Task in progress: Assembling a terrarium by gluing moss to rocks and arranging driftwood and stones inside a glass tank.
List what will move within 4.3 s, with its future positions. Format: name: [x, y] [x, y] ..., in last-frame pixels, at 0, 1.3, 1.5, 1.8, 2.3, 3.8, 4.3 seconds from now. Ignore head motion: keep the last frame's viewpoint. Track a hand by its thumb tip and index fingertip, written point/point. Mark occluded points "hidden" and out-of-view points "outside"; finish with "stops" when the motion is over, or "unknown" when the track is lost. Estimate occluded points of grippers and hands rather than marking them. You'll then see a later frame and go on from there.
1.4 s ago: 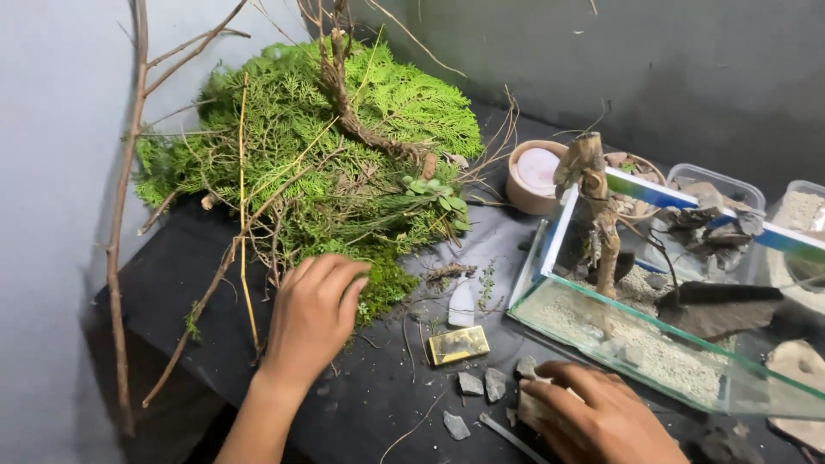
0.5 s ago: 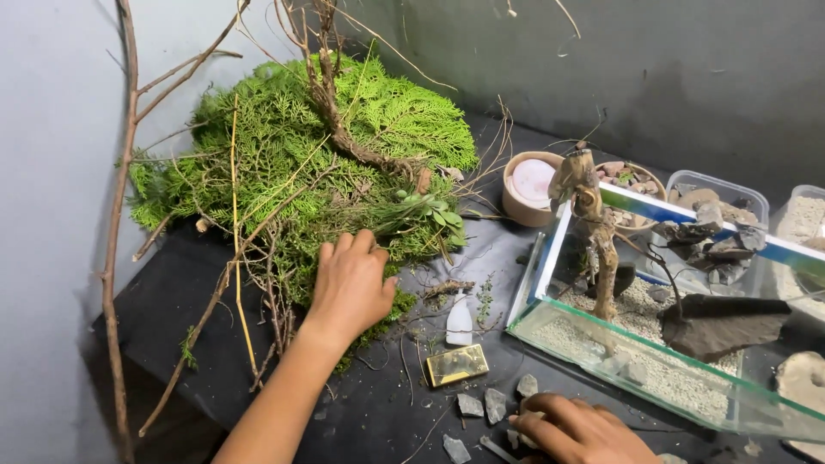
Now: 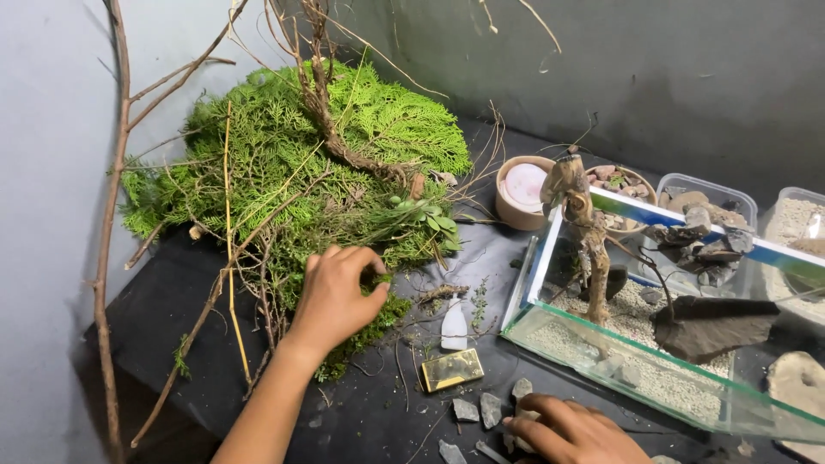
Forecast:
round green moss tuft: [379, 278] [493, 413] [506, 413] [523, 416] hidden [524, 404] [533, 408]
left hand: [391, 287]/[384, 274] [487, 425]/[474, 393] [496, 425]/[484, 395] [477, 412]/[480, 398] [495, 425]/[477, 398] [523, 453]/[512, 418] [499, 422]/[476, 398]
right hand: [517, 460]/[507, 419] [504, 417]/[486, 389] [513, 418]/[498, 391] [535, 414]/[510, 400] [542, 417]/[515, 419] [538, 414]/[535, 396] [545, 417]/[538, 405]

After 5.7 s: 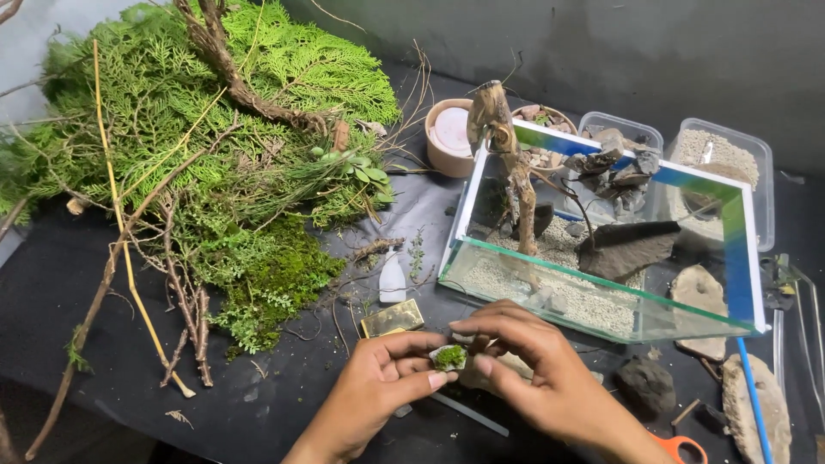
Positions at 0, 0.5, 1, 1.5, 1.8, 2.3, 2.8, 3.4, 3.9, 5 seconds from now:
small white glue bottle: [392, 278] [392, 278] [392, 278] [392, 278] [392, 278] [392, 278] [392, 278] [392, 278] [392, 278] [374, 273]
small grey stone chip: [440, 356] [443, 354] [440, 352] [441, 353] [443, 353] [433, 356] [406, 355] [339, 353] [345, 349] [333, 351]
round green moss tuft: [450, 357] [452, 360] [446, 363] [445, 362] [443, 361] [437, 365] [415, 362] [349, 360] [348, 354] [333, 355]
left hand: [447, 380]/[451, 343] [439, 359]/[448, 339] [436, 355]/[445, 344] [427, 352]/[444, 341] [435, 385]/[438, 320] [443, 392]/[440, 334] [409, 364]/[407, 335] [343, 356]/[346, 345] [341, 349]/[344, 350] [328, 356]/[334, 343]
right hand: [477, 357]/[450, 329] [460, 373]/[452, 344] [455, 377]/[449, 354] [454, 378]/[447, 340] [458, 377]/[453, 339] [455, 381]/[450, 338] [450, 389]/[446, 347] [454, 404]/[460, 387] [393, 318]/[407, 309] [364, 288]/[384, 281]

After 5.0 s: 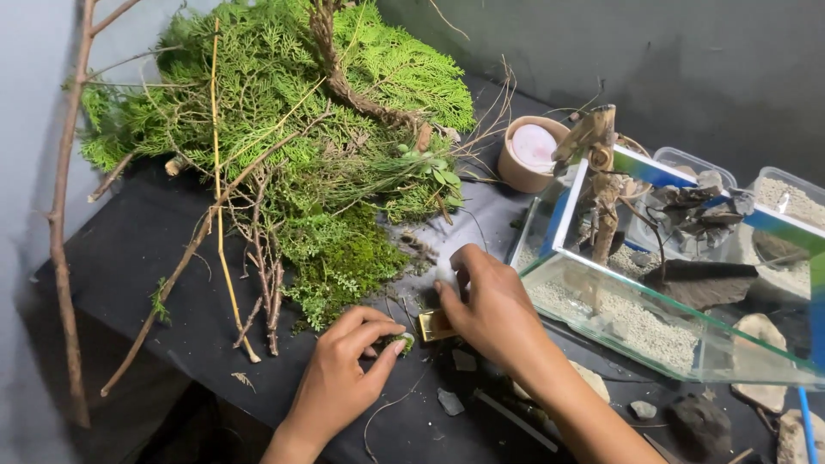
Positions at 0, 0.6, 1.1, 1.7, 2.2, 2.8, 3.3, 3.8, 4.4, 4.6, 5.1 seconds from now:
small white glue bottle: [447, 272] [454, 313] [449, 322] [438, 335] [434, 336] [435, 338] [450, 342] [467, 331] [469, 327] stops
round green moss tuft: [405, 344] [402, 341] [401, 343] [390, 338] [389, 338] [389, 338] [398, 343] [410, 342] stops
left hand: [401, 344]/[406, 332] [403, 349]/[405, 330] [395, 352]/[394, 339] [381, 344]/[382, 335] [379, 344]/[382, 334] [380, 343]/[382, 334] [389, 345]/[392, 340] [400, 342]/[401, 334] [381, 372]/[414, 341] [373, 348]/[401, 322] [380, 357]/[405, 332]
right hand: [438, 285]/[457, 281] [446, 325]/[456, 309] [450, 336]/[441, 312] [437, 347]/[428, 330] [434, 344]/[424, 327] [436, 345]/[429, 329] [452, 352]/[464, 342] [473, 342]/[478, 325] [475, 338]/[479, 320] [477, 336]/[476, 311] [477, 339]/[474, 301]

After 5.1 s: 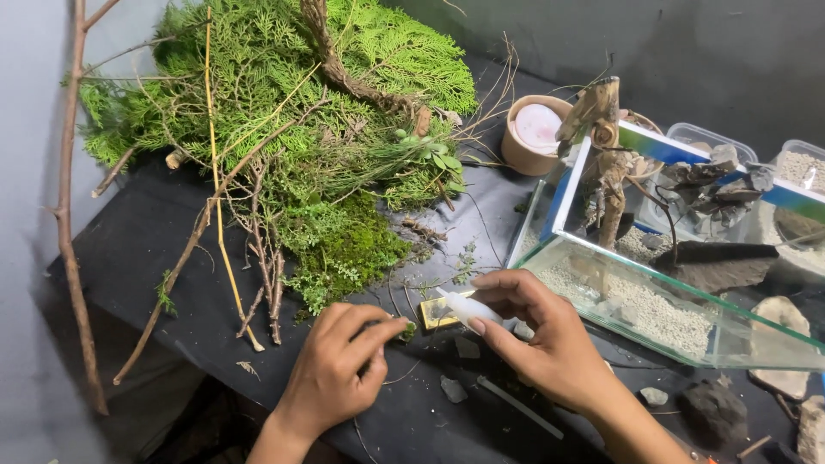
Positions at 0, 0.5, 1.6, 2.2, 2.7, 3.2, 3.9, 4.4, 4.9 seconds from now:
small white glue bottle: [470, 309] [472, 310] [519, 336] [513, 332] [511, 332] [511, 328] [510, 328] [509, 330] [525, 337]
small grey stone chip: [406, 334] [408, 331] [396, 332] [416, 346] [426, 347] [412, 336] [422, 338] [502, 432] [522, 384]
round green moss tuft: [407, 333] [409, 329] [392, 327] [419, 338] [423, 343] [415, 332] [419, 346] [464, 368] [527, 398]
left hand: [379, 345]/[403, 320] [400, 348]/[406, 327] [397, 346]/[395, 310] [416, 356]/[412, 339] [425, 356]/[424, 332] [410, 345]/[413, 319] [421, 362]/[406, 335] [463, 450]/[490, 430] [513, 410]/[519, 390]
right hand: [475, 325]/[472, 287] [478, 324]/[474, 288] [527, 355]/[528, 309] [522, 350]/[521, 308] [519, 347]/[517, 308] [518, 347]/[515, 310] [516, 346]/[512, 308] [516, 349]/[511, 309] [533, 359]/[524, 320]

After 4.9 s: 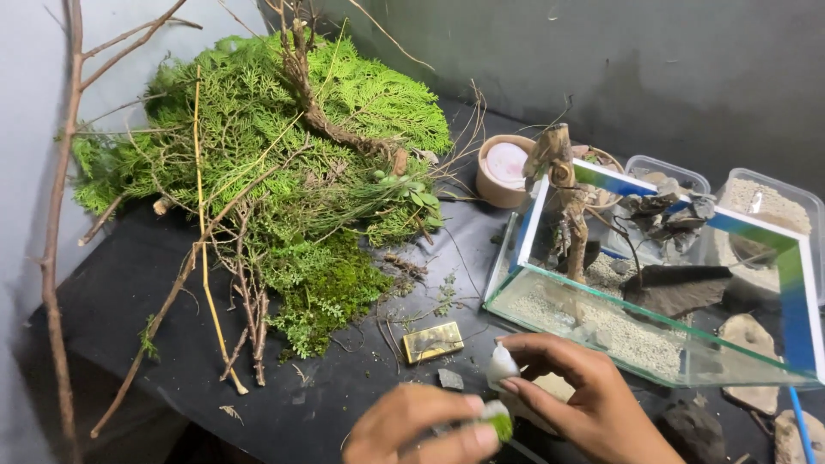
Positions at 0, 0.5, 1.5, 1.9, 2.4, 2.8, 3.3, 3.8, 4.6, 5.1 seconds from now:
small white glue bottle: [501, 366] [513, 381] [506, 379] [509, 376] [517, 371] [516, 375] [513, 379] stops
small grey stone chip: [494, 412] [476, 386] [469, 438] [388, 366] [391, 374] stops
round green moss tuft: [499, 427] [482, 384] [407, 375] [386, 372] [394, 372] stops
left hand: [488, 439]/[491, 418] [480, 404]/[476, 369] [448, 456]/[462, 430] [387, 385]/[384, 360] [398, 396]/[391, 349] [461, 402]/[457, 361] [443, 392]/[461, 370] [327, 288]/[330, 269] [328, 240]/[338, 243] [322, 245]/[350, 238]
right hand: [509, 388]/[500, 349] [521, 397]/[502, 364] [515, 390]/[500, 369] [520, 388]/[504, 366] [525, 382]/[508, 358] [525, 385]/[512, 367] [523, 388]/[509, 368] [518, 389]/[507, 371] stops

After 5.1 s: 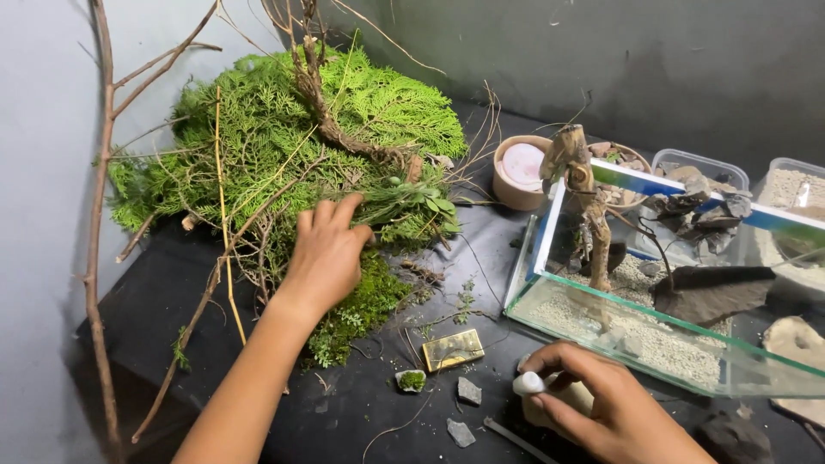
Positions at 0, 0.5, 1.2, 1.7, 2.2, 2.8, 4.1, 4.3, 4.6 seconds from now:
small white glue bottle: [528, 384] [527, 384] [527, 383] [528, 382] [534, 380] [532, 381] [503, 388] stops
tiny green moss tuft: hidden hidden [377, 243] [452, 377] [469, 388] [475, 393] [441, 391] [446, 391] [449, 392]
left hand: [338, 254]/[365, 246] [376, 262]/[371, 260] [380, 260]/[376, 251] [447, 383]/[449, 373] [459, 393]/[476, 367] [473, 407]/[479, 380] [448, 403]/[449, 386] [453, 402]/[454, 386] [453, 403]/[456, 386]
right hand: [534, 397]/[521, 381] [532, 394]/[523, 383] [533, 398]/[520, 382] [537, 395]/[527, 379] [542, 392]/[534, 379] [542, 392]/[532, 378] [526, 404]/[495, 371] stops

